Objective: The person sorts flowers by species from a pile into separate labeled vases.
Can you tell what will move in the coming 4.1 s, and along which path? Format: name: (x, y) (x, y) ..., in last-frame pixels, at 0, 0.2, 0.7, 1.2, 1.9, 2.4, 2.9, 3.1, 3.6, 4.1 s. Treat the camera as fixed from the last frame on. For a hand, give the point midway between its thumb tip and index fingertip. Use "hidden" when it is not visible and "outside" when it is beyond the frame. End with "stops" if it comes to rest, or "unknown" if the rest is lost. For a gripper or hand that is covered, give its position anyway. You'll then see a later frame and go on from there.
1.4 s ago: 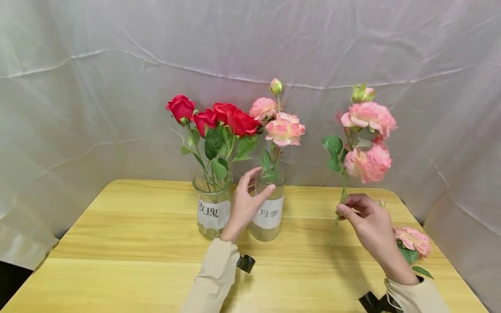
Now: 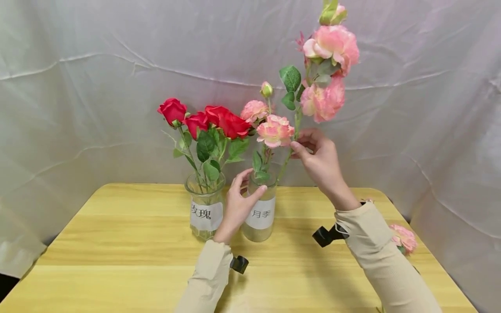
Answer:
pink rose stem with bud: (318, 82) (315, 81) (302, 101) (295, 115) (307, 147) (275, 167) stops
right hand: (294, 142) (292, 141) (285, 150) (280, 162) (279, 176) (294, 193) (310, 197) (323, 199) (352, 217) (372, 245)

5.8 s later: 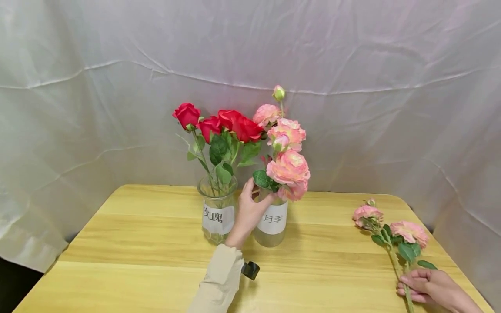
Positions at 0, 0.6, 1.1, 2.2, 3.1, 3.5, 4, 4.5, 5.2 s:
pink rose stem with bud: (397, 244) (399, 204) (395, 192) (381, 136) (403, 25) (390, 33) (329, 78) (314, 96) (312, 122)
right hand: (401, 281) (392, 258) (376, 239) (338, 205) (342, 116) (337, 113) (307, 142) (300, 156) (299, 170)

